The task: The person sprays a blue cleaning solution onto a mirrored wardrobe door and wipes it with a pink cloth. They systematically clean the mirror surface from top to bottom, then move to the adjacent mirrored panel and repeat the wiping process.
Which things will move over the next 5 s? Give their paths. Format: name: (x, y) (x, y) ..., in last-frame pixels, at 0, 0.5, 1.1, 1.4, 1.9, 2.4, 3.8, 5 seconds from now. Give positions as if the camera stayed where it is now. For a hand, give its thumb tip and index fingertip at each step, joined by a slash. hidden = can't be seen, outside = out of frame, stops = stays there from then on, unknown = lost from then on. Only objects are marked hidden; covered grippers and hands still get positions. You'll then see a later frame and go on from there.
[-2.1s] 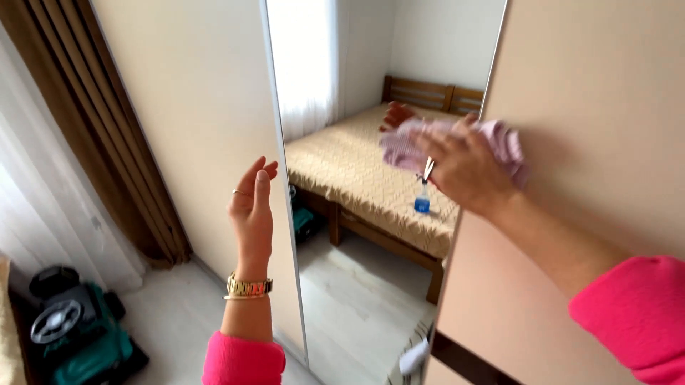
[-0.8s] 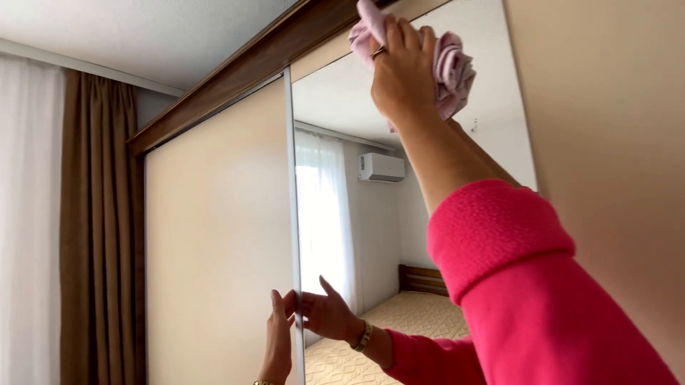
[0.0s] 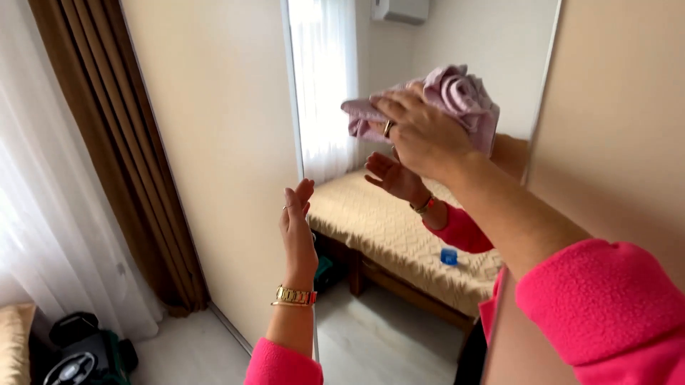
pink cloth: (441, 104) (392, 330) (356, 384) (321, 365) (287, 283) (288, 230) (405, 151) (462, 64)
left hand: (287, 194)/(306, 183) (329, 303)/(336, 288) (329, 365)/(346, 357) (304, 350)/(313, 334) (283, 259)/(294, 266) (274, 203)/(280, 209) (377, 157)/(380, 137) (377, 130)/(383, 109)
right hand: (396, 142)/(394, 140) (391, 298)/(388, 282) (355, 345)/(355, 338) (338, 339)/(346, 335) (298, 256)/(298, 261) (317, 217)/(318, 230) (398, 160)/(409, 145) (456, 66)/(467, 40)

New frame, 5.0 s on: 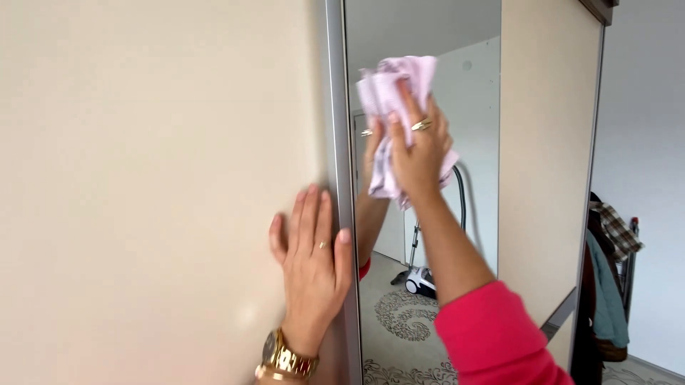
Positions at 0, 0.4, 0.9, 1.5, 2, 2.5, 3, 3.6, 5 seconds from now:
pink cloth: (407, 115) (476, 183) (368, 144) outside outside (489, 84) (373, 95) (428, 134) (371, 280)
left hand: (344, 233)/(326, 195) (349, 211)/(327, 173) (337, 211)/(329, 173) (330, 123)/(316, 76) (317, 132)/(299, 82) (327, 131)/(303, 81) (329, 139)/(302, 91) (336, 214)/(305, 168) (356, 321)/(334, 275)
right hand: (394, 118)/(405, 88) (471, 174)/(485, 162) (346, 154)/(349, 116) outside outside (489, 70)/(500, 58) (361, 97)/(363, 61) (419, 136)/(428, 108) (357, 313)/(357, 278)

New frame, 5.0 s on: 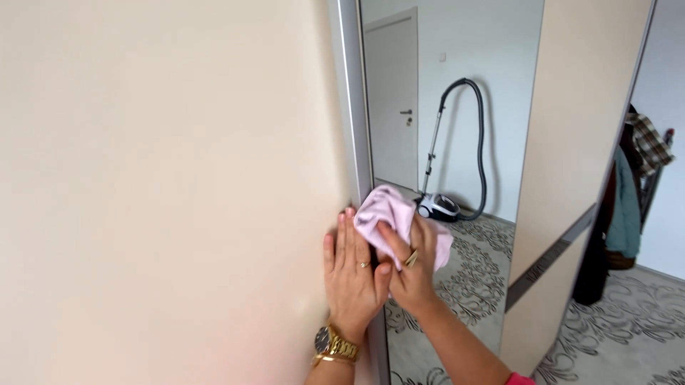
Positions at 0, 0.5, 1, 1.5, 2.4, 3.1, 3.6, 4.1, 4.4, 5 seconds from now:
pink cloth: (398, 222) (501, 175) (491, 237) (407, 322) (507, 297) (428, 297) (451, 316) (497, 324) (463, 347) outside
left hand: (385, 264)/(358, 219) (383, 287)/(350, 243) (392, 292)/(352, 243) (389, 297)/(355, 248) outside (377, 354)/(362, 328) outside/(364, 364) outside outside/(364, 383) outside
right hand: (386, 257)/(384, 222) (494, 174)/(509, 156) (482, 232)/(502, 221) (389, 346)/(395, 321) (507, 290)/(522, 279) (416, 306)/(423, 290) (445, 316)/(448, 310) (492, 318)/(504, 308) (455, 346)/(469, 334) outside

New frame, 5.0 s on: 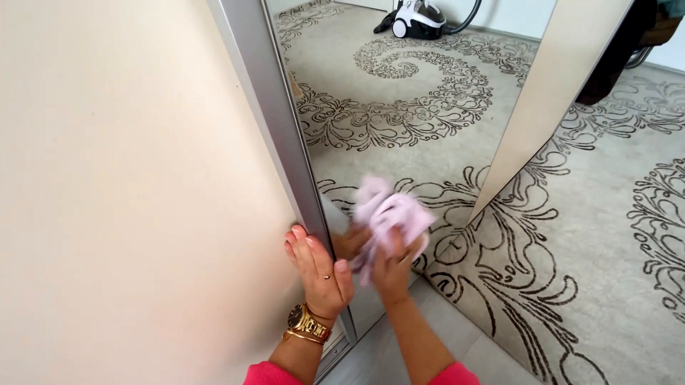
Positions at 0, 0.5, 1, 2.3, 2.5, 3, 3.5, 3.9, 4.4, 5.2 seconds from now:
pink cloth: (396, 225) (471, 213) (451, 222) (496, 173) (493, 191) (426, 274) (429, 217) (382, 139) (373, 310) (414, 269)
left hand: (340, 264)/(312, 241) (339, 290)/(313, 268) (352, 277)/(328, 255) (360, 229)/(332, 206) (355, 214)/(339, 201) (356, 224)/(307, 218) (350, 261)/(296, 224) (333, 254)/(325, 206) (353, 249)/(337, 202) (370, 277)/(348, 253)
right hand: (385, 243)/(389, 233) (469, 212)/(482, 206) (451, 214)/(459, 205) (497, 165)/(511, 158) (494, 185)/(507, 180) (430, 263)/(428, 264) (422, 213)/(442, 199) (352, 178)/(363, 137) (367, 324)/(378, 304) (407, 265)/(428, 257)

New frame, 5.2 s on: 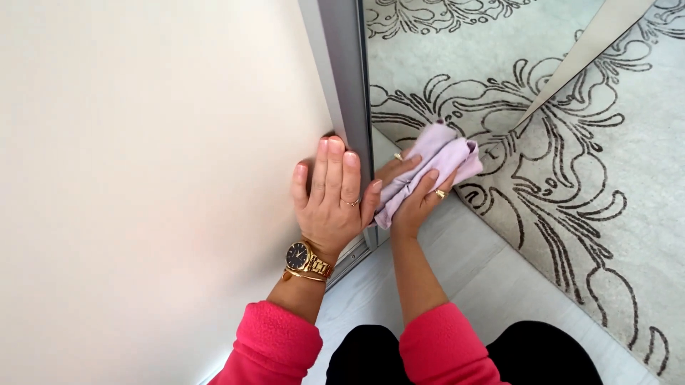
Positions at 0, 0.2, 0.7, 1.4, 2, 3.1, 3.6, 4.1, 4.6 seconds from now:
pink cloth: (433, 176) (426, 203) (438, 183) outside (545, 65) outside hidden hidden outside
left hand: (380, 181)/(353, 150) (385, 184)/(356, 149) (393, 184)/(363, 148) (420, 44)/outside (424, 67)/outside (413, 39)/outside (384, 75)/(332, 4) unknown
right hand: (426, 171)/(452, 163) (433, 193)/(449, 191) (447, 157)/(464, 159) outside (564, 39)/(549, 45) outside unknown

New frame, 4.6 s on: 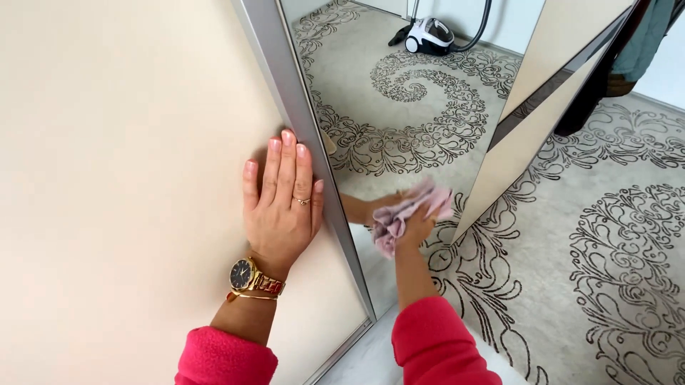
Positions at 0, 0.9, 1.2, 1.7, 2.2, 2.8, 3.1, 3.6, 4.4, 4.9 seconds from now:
pink cloth: (417, 214) (474, 1) (475, 112) (410, 148) outside (332, 148) outside hidden outside outside
left hand: (320, 183)/(305, 147) (326, 185)/(309, 146) (336, 186)/(313, 146) (322, 184)/(294, 138) (304, 216)/(292, 172) (248, 233)/(250, 208) (228, 217)/(230, 197) outside outside outside
right hand: (420, 203)/(414, 207) outside (483, 93)/(502, 92) (401, 141)/(421, 123) outside (308, 155)/(322, 135) outside unknown

